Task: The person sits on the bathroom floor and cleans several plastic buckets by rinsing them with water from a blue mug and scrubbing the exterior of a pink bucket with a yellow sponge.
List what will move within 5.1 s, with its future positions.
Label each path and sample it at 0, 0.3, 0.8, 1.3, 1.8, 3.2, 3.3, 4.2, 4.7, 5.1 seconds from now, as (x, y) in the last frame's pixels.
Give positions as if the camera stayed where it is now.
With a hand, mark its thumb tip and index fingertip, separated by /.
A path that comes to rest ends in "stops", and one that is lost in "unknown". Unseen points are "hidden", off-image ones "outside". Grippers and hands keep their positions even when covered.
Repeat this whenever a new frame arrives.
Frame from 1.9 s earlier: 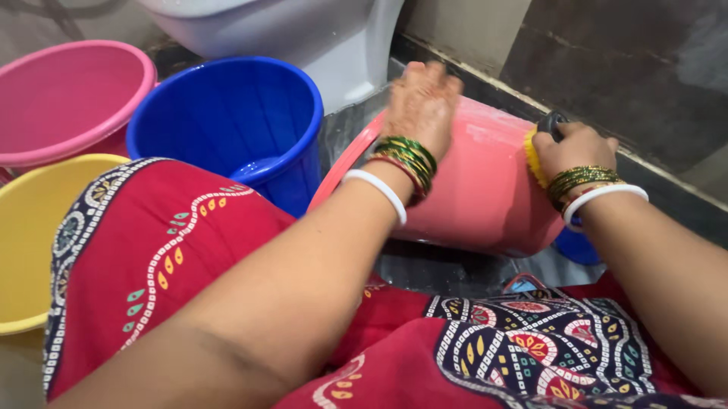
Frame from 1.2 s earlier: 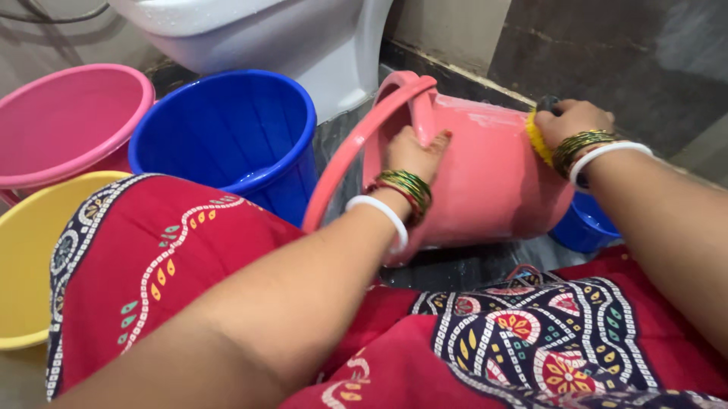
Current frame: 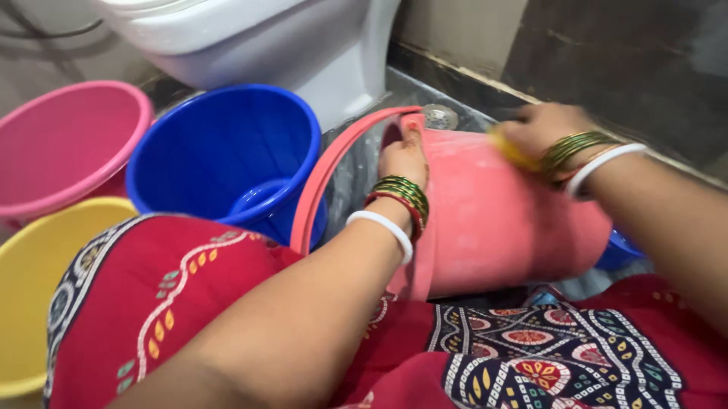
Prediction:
salmon-pink bucket with handle: (489, 211) (483, 209) (477, 220) (475, 203) (478, 198) (492, 181) (491, 182) (474, 199) (467, 189) (464, 197)
black scrub brush with yellow bristles: (518, 145) (496, 149) (445, 137) (504, 162) (466, 165) (523, 316) (529, 311) (496, 166) (433, 186) (512, 147)
left hand: (413, 119)/(425, 160) (415, 114)/(420, 148) (413, 120)/(422, 146) (416, 105)/(412, 130) (409, 105)/(409, 131) (442, 108)/(436, 108) (442, 109)/(436, 109) (431, 118)/(404, 101) (407, 105)/(394, 105) (444, 97)/(391, 99)
right hand: (511, 132)/(525, 130) (489, 137)/(498, 132) (429, 123)/(442, 110) (512, 162)/(517, 143) (470, 167)/(480, 144) (535, 348)/(532, 292) (545, 341)/(543, 292) (487, 183)/(506, 152) (437, 206)/(453, 170) (506, 141)/(523, 123)

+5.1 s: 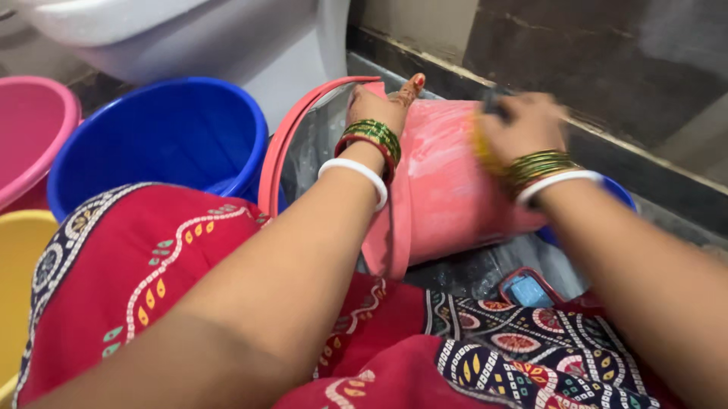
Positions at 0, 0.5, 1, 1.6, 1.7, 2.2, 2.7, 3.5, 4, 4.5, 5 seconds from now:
salmon-pink bucket with handle: (449, 182) (472, 180) (475, 178) (450, 192) (445, 192) (445, 185) (457, 190) (463, 184) (458, 185) stops
black scrub brush with yellow bristles: (491, 127) (467, 133) (468, 126) (459, 132) (458, 134) (450, 133) (458, 137) (496, 131) (510, 133) (535, 150) (545, 135)
small blue mug: (603, 202) (603, 202) (645, 171) hidden outside (626, 209) (576, 246) stops
left hand: (419, 83)/(365, 90) (436, 105)/(375, 81) (439, 97)/(383, 78) (431, 101)/(369, 85) (430, 103)/(368, 86) (422, 104)/(357, 86) (430, 105)/(364, 83) (404, 95)/(403, 130) (394, 92)/(399, 132) (383, 87)/(379, 120) (402, 102)/(381, 121)
right hand: (485, 121)/(500, 102) (569, 130)/(566, 133) (618, 175)/(644, 165) (587, 87)/(587, 85) (598, 91)/(597, 82) (602, 202)/(620, 199) (557, 123)/(569, 116) (489, 131)/(493, 116) (505, 123)/(517, 106) (520, 143)/(542, 125) (527, 106)/(548, 100)

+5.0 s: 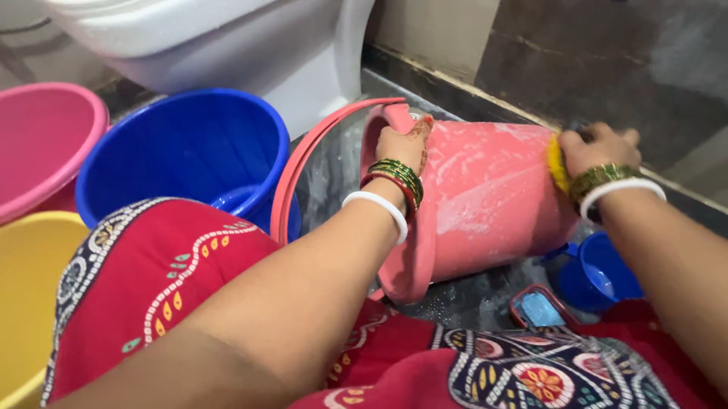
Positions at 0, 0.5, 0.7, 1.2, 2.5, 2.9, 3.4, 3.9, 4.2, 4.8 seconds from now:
salmon-pink bucket with handle: (475, 199) (482, 189) (476, 193) (487, 193) (451, 175) (462, 168) (483, 191) (484, 196) (478, 196) (494, 195)
black scrub brush with yellow bristles: (565, 159) (562, 133) (464, 123) (500, 124) (432, 178) (524, 150) (571, 157) (457, 116) (440, 107) (541, 144)
left hand: (427, 119)/(404, 136) (411, 113)/(411, 137) (413, 112)/(421, 138) (424, 117)/(433, 145) (380, 83)/(384, 115) (430, 129)/(410, 147) (425, 101)/(427, 143) (427, 107)/(429, 139) (417, 107)/(421, 141) (447, 111)/(437, 143)
right hand: (549, 130)/(570, 126) (540, 104)/(562, 110) (459, 105)/(476, 110) (486, 107)/(502, 111) (424, 192)/(435, 155) (512, 136)/(530, 124) (556, 133)/(573, 128) (444, 93)/(454, 87) (424, 99)/(439, 93) (527, 117)/(547, 117)

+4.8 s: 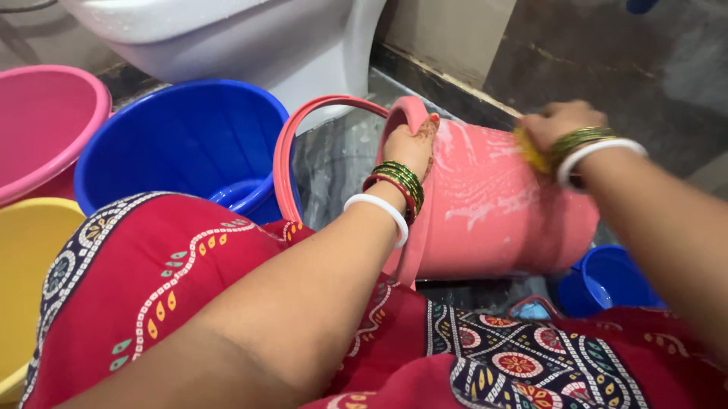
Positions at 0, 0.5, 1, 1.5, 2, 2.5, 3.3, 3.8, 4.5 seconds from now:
salmon-pink bucket with handle: (487, 199) (495, 192) (464, 186) (466, 183) (468, 181) (467, 185) (474, 190) (473, 191) (465, 193)
black scrub brush with yellow bristles: (532, 145) (584, 141) (531, 141) (485, 159) (440, 188) (450, 190) (558, 133) (522, 135) (419, 102)
left hand: (436, 114)/(428, 147) (445, 106)/(436, 140) (408, 95)/(406, 127) (396, 89)/(396, 121) (399, 90)/(397, 120) (403, 92)/(398, 125) (416, 97)/(415, 130) (406, 103)/(412, 138) (402, 120)/(408, 139)
right hand: (518, 118)/(538, 117) (563, 113)/(580, 129) (527, 125)/(543, 115) (483, 169)/(499, 140) (442, 199)/(459, 166) (455, 201)/(472, 171) (543, 139)/(572, 118) (506, 137)/(532, 115) (402, 77)/(408, 72)

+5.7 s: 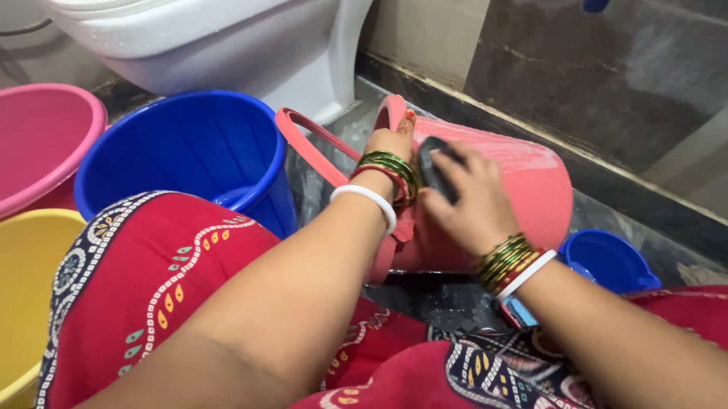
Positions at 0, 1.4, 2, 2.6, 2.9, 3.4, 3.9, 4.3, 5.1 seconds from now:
black scrub brush with yellow bristles: (436, 172) (573, 184) (565, 187) (561, 209) (471, 224) (449, 218) (507, 176) (423, 127) (445, 197)
left hand: (410, 109)/(395, 144) (418, 102)/(394, 133) (404, 104)/(393, 138) (403, 102)/(390, 133) (407, 102)/(390, 131) (407, 94)/(396, 125) (408, 105)/(391, 135) (392, 110)/(402, 145) (386, 95)/(388, 130)
right hand: (440, 194)/(449, 158) (558, 175)/(580, 159) (549, 183)/(580, 164) (540, 204)/(581, 189) (460, 236)/(503, 205) (449, 236)/(483, 196) (496, 183)/(509, 159) (413, 128)/(416, 108) (440, 213)/(454, 175)

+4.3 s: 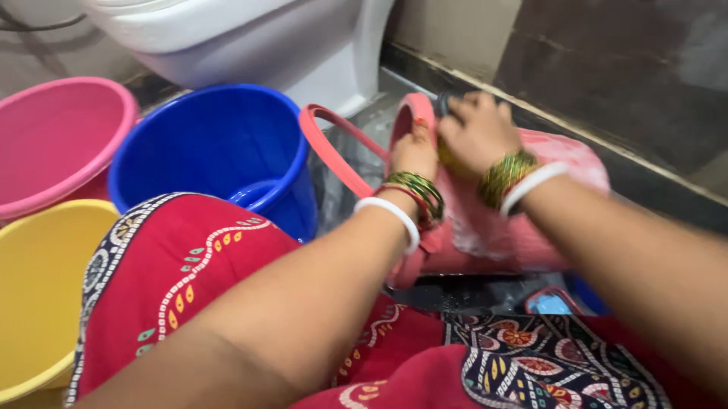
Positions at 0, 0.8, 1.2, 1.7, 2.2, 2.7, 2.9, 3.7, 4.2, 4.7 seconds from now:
salmon-pink bucket with handle: (495, 199) (487, 197) (493, 196) (514, 174) (492, 171) (515, 225) (508, 227) (509, 214) (504, 216) (518, 225)
black scrub brush with yellow bristles: (452, 131) (477, 206) (488, 198) (536, 161) (538, 165) (520, 143) (474, 155) (499, 168) (459, 202) (478, 142)
left hand: (419, 113)/(428, 148) (412, 98)/(413, 133) (419, 97)/(415, 128) (478, 127)/(471, 116) (458, 128)/(434, 153) (455, 116)/(452, 161) (444, 110)/(435, 145) (437, 106)/(435, 135) (434, 110)/(432, 148) (453, 127)/(446, 157)
right hand: (441, 132)/(445, 111) (472, 223)/(487, 183) (480, 215)/(500, 183) (522, 169)/(545, 136) (525, 164)/(549, 135) (509, 117)/(526, 124) (468, 137)/(485, 134) (495, 176)/(509, 152) (460, 209)/(479, 181) (465, 159)/(482, 139)

